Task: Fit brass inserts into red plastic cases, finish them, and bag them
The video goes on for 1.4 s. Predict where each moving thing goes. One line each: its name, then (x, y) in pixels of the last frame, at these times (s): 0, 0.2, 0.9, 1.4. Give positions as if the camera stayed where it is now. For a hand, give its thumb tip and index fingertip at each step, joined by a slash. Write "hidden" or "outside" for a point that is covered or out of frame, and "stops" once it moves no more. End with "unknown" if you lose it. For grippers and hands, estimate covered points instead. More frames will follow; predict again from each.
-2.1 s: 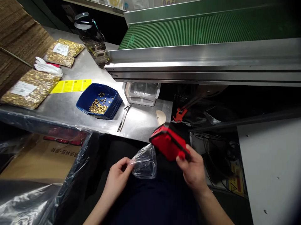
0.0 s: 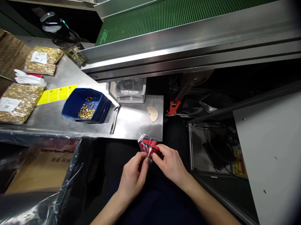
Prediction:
red plastic case with black trim: (149, 147) (141, 150) (140, 166) (141, 168)
small clear plastic bag: (147, 144) (144, 149) (141, 168) (147, 163)
left hand: (148, 161)/(150, 160) (150, 160)/(154, 158) (136, 175)/(142, 150) (147, 182)/(146, 157)
right hand: (153, 154)/(153, 156) (151, 159)/(149, 162) (155, 156)/(154, 161) (157, 156)/(160, 159)

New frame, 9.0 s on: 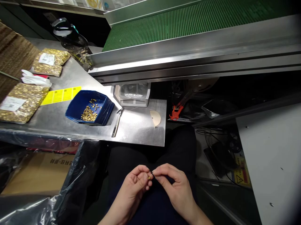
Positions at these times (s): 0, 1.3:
left hand: (149, 174)/(149, 172) (152, 173)/(148, 162)

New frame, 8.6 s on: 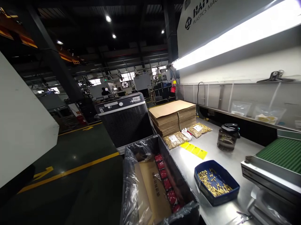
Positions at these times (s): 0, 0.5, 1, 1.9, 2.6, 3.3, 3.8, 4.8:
metal nail clipper: (245, 214) (245, 214) (245, 214) (245, 214) (245, 214) (245, 214) (245, 214) outside

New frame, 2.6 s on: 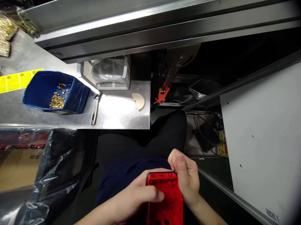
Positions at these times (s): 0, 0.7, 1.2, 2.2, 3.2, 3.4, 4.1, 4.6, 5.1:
red plastic case with black trim: (164, 200) (156, 191) (127, 189) (111, 206) (140, 190) (142, 186) (135, 179) (138, 176) (139, 175)
metal nail clipper: (97, 96) (97, 96) (97, 96) (116, 102) (175, 150) (177, 151) (166, 151) (161, 152) (146, 162)
left hand: (163, 200)/(175, 184) (152, 195)/(165, 178) (113, 223)/(142, 161) (86, 222)/(128, 168) (138, 201)/(152, 166) (142, 194)/(153, 170) (131, 187)/(144, 157) (136, 177)/(145, 152) (138, 180)/(149, 151)
right hand: (179, 156)/(176, 174) (188, 155)/(175, 168) (126, 106)/(125, 107) (106, 106)/(107, 100) (176, 150)/(167, 151) (178, 150)/(171, 154) (166, 152)/(159, 151) (158, 157)/(157, 150) (146, 166)/(142, 160)

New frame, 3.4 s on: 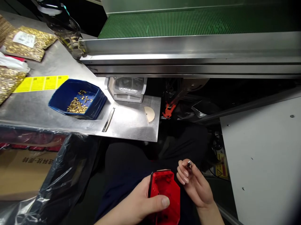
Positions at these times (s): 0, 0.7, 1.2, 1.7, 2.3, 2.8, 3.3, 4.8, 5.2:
red plastic case with black trim: (165, 197) (157, 189) (158, 187) (162, 185) (162, 182) (165, 184) (164, 186) (156, 170) (152, 170)
metal nail clipper: (189, 166) (179, 164) (174, 165) (162, 173) (161, 172) (162, 169) (160, 170) (155, 177) (171, 159)
left hand: (170, 203)/(172, 183) (158, 195)/(161, 169) (161, 186)/(161, 163) (165, 189)/(167, 163) (167, 184)/(167, 163) (164, 178)/(166, 164) (166, 182)/(170, 170) (169, 190)/(155, 152) (160, 176)/(148, 151)
right hand: (192, 165)/(185, 168) (183, 165)/(175, 163) (175, 169)/(172, 162) (165, 177)/(161, 171) (165, 176)/(161, 171) (170, 173)/(163, 167) (168, 174)/(160, 167) (157, 177)/(153, 175) (170, 160)/(167, 157)

